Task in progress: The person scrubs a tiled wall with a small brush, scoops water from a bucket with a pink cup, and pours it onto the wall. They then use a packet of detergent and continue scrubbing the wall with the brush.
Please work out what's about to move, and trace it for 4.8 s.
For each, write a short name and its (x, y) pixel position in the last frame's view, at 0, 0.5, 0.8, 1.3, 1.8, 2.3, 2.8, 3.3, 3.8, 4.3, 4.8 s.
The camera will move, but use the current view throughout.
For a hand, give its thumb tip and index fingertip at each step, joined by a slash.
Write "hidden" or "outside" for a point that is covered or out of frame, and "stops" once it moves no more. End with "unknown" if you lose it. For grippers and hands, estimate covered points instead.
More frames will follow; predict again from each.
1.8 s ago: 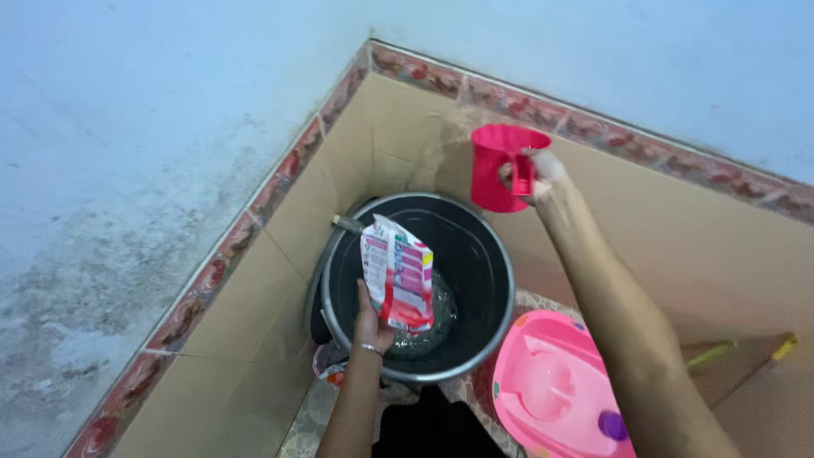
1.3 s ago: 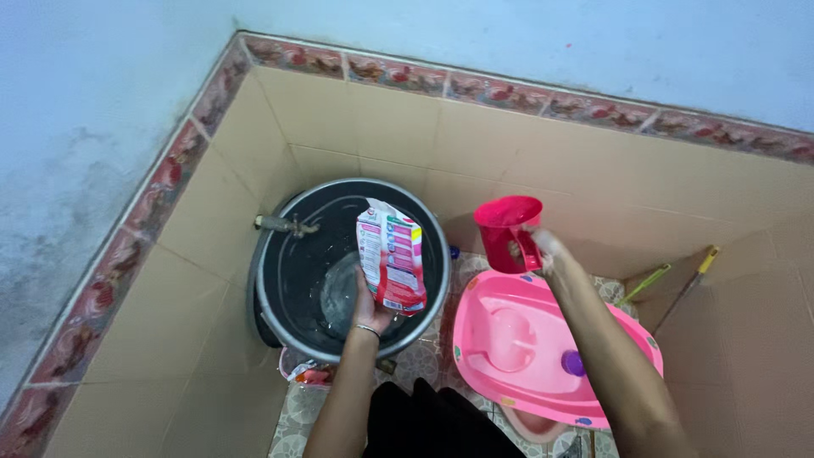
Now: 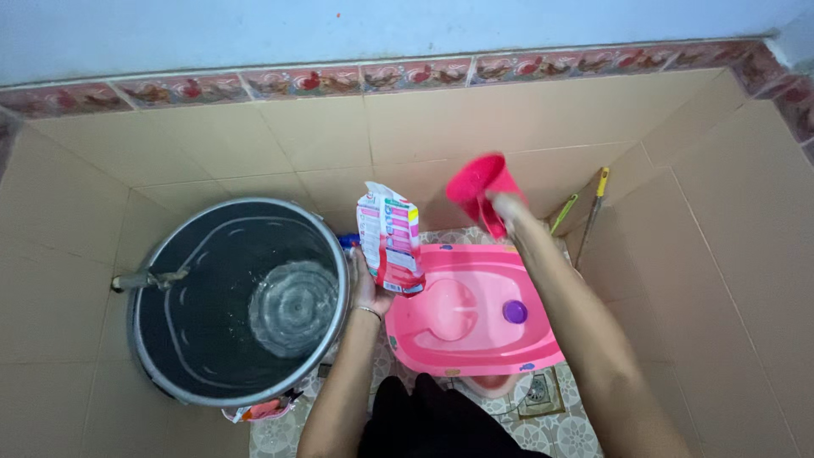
pink plastic scoop cup: (482, 190) (569, 173) (567, 234) (693, 93) (530, 197) (492, 237) (502, 289) (337, 259) (266, 306) (225, 321) (225, 321)
pink and white detergent packet: (390, 239) (430, 200) (473, 197) (489, 174) (433, 208) (416, 263) (367, 283) (148, 374) outside outside outside
left hand: (354, 248)/(381, 237) (397, 209)/(422, 203) (441, 202)/(466, 197) (457, 179)/(480, 176) (407, 215)/(433, 209) (393, 265)/(415, 259) (335, 294)/(368, 283) (104, 413)/(146, 373) outside outside outside
right hand: (484, 188)/(475, 196) (577, 164)/(566, 168) (585, 207)/(578, 208) (645, 103)/(657, 110) (567, 201)/(554, 200) (527, 270)/(508, 271) (510, 353)/(493, 350) (322, 335)/(313, 344) (210, 339)/(218, 323) outside/(44, 457) outside

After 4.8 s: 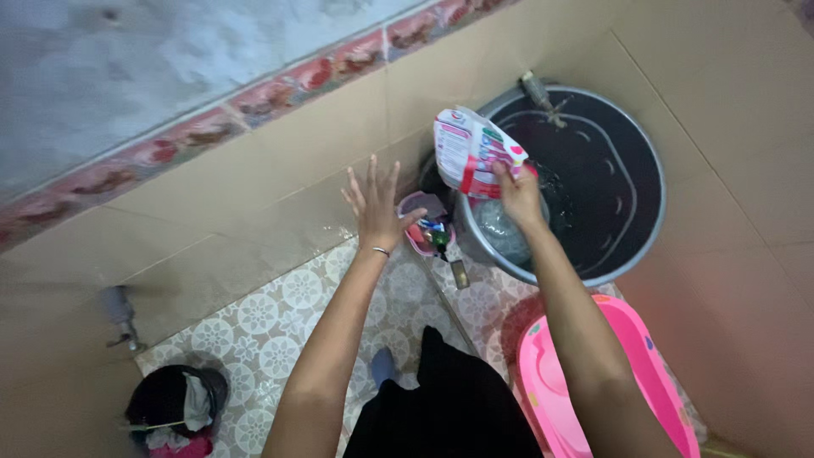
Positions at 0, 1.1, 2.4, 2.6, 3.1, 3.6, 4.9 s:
pink and white detergent packet: (477, 153) (366, 103) (396, 303) (396, 309) (403, 303) (422, 277) (400, 202)
small black scrub brush with white bristles: (459, 274) (459, 274) (459, 274) (453, 300) (454, 312) (468, 294) (462, 222)
left hand: (425, 215)/(395, 164) (319, 85)/(263, 41) (382, 299)/(393, 299) (388, 299)/(400, 301) (392, 294)/(400, 292) (402, 280)/(417, 283) (388, 234)/(378, 212)
right hand: (495, 164)/(488, 162) (413, 62)/(393, 73) (447, 307)/(462, 304) (445, 304)/(460, 298) (455, 313)/(462, 304) (485, 285)/(483, 271) (457, 211)/(463, 200)

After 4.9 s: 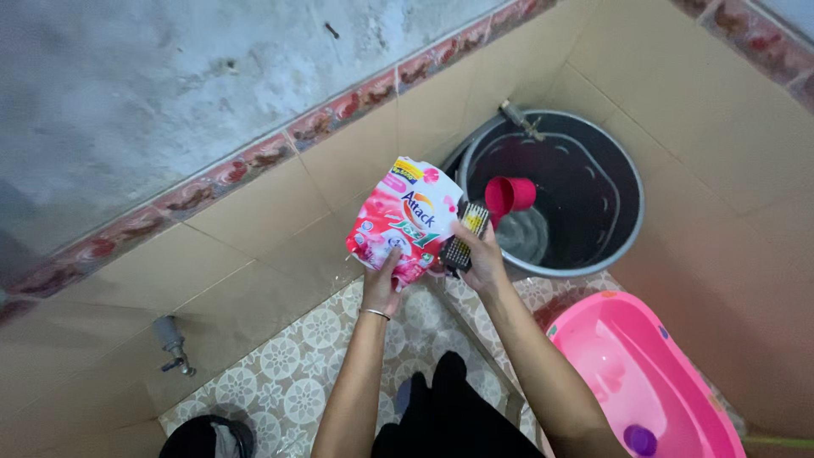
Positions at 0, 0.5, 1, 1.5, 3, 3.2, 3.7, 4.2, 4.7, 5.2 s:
pink and white detergent packet: (407, 220) (367, 198) (339, 192) (328, 192) (331, 132) (324, 106) (329, 98) (334, 86) (331, 86) (355, 54)
small black scrub brush with white bristles: (466, 237) (433, 220) (407, 224) (404, 223) (383, 37) (364, 5) outside outside outside (447, 60)
left hand: (398, 251)/(386, 231) (351, 229)/(335, 199) (325, 221)/(308, 186) (317, 220)/(293, 185) (300, 205)/(325, 181) (293, 173)/(299, 166) (287, 43)/(268, 12) (288, 30)/(284, 28) (295, 26)/(291, 30) (356, 47)/outside
right hand: (462, 222)/(466, 212) (448, 194)/(419, 199) (421, 194)/(392, 202) (417, 194)/(390, 202) (360, 55)/(360, 32) (343, 30)/outside (332, 19)/outside (331, 9)/outside (334, 3)/outside (419, 55)/(423, 53)

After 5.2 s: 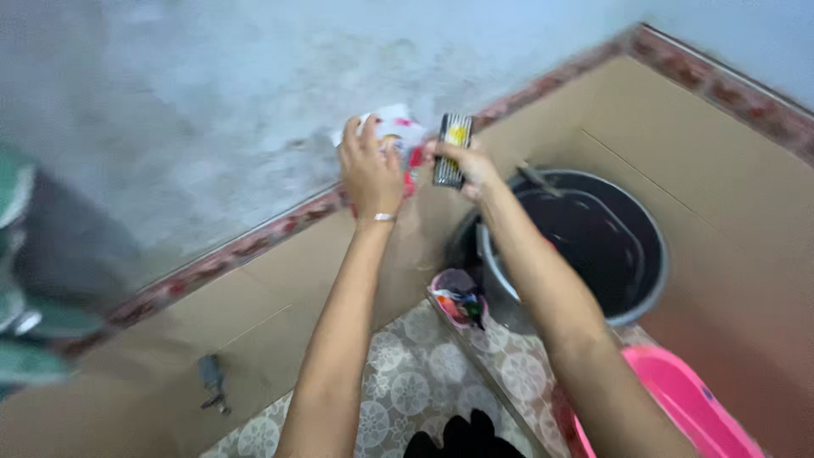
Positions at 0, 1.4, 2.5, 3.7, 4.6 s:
small black scrub brush with white bristles: (453, 150) (804, 250) (794, 243) (724, 207) (674, 129)
left hand: (389, 146)/(371, 121) (683, 271)/(684, 252) (670, 269)/(671, 245) (618, 216)/(621, 196) (574, 189)/(575, 168)
right hand: (432, 148)/(435, 147) (804, 259)/outside (782, 245)/(795, 229) (713, 210)/(715, 193) (658, 142)/(660, 122)

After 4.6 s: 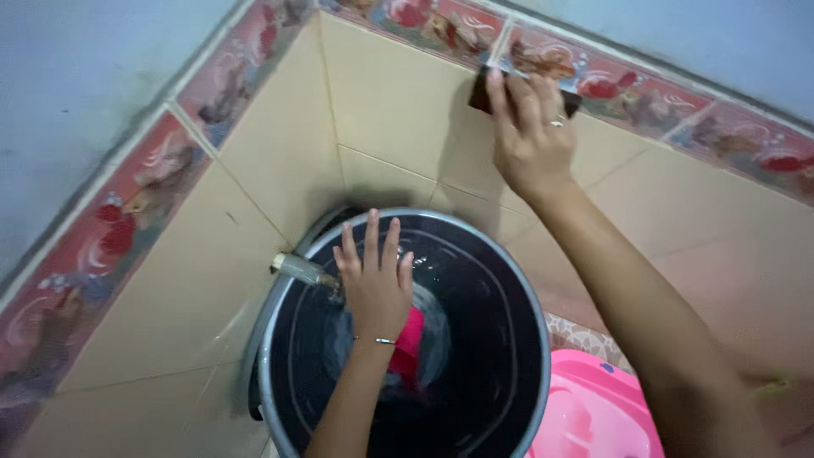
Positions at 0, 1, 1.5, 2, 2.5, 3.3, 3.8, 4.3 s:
small black scrub brush with white bristles: (524, 95) (351, 31) (439, 201) (535, 259) (650, 206) (663, 303) (744, 266) outside
left hand: (410, 257)/(395, 220) (308, 264)/(280, 228) (345, 294)/(331, 259) (471, 358)/(455, 318) (546, 362)/(520, 321) (543, 360)/(536, 313) (640, 305)/(660, 265) outside
right hand: (507, 124)/(497, 90) (351, 76)/(320, 33) (431, 223)/(408, 195) (523, 281)/(503, 257) (647, 224)/(650, 208) (656, 326)/(641, 295) (729, 275)/(784, 271) outside

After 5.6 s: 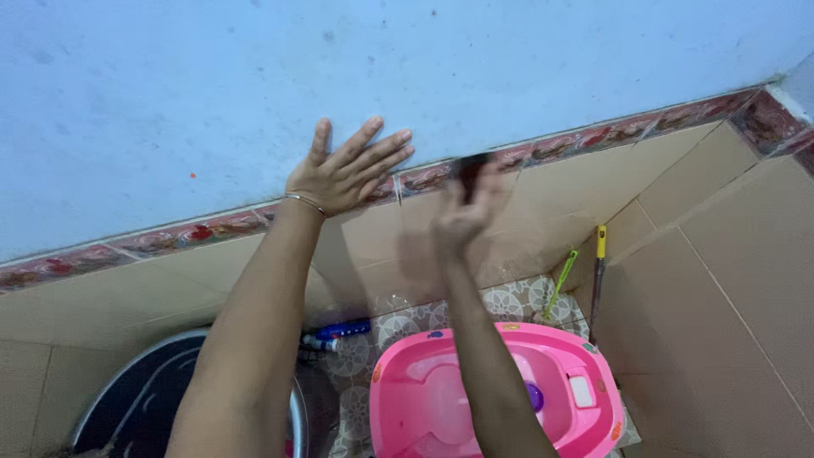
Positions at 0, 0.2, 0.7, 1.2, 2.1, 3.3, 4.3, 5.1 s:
small black scrub brush with white bristles: (472, 173) (466, 178) (481, 169) (466, 203) (470, 251) (558, 210) (590, 256) (643, 225)
left hand: (394, 175)/(415, 145) (392, 175)/(414, 143) (398, 170)/(419, 138) (407, 167)/(433, 137) (402, 171)/(426, 143) (395, 202)/(413, 163) (572, 155)/(607, 117) (593, 202)/(631, 165)
right hand: (448, 184)/(488, 168) (454, 190)/(483, 168) (471, 184)/(501, 163) (455, 215)/(488, 202) (468, 247)/(491, 249) (561, 205)/(584, 200) (595, 255)/(614, 243) (667, 214)/(674, 216)

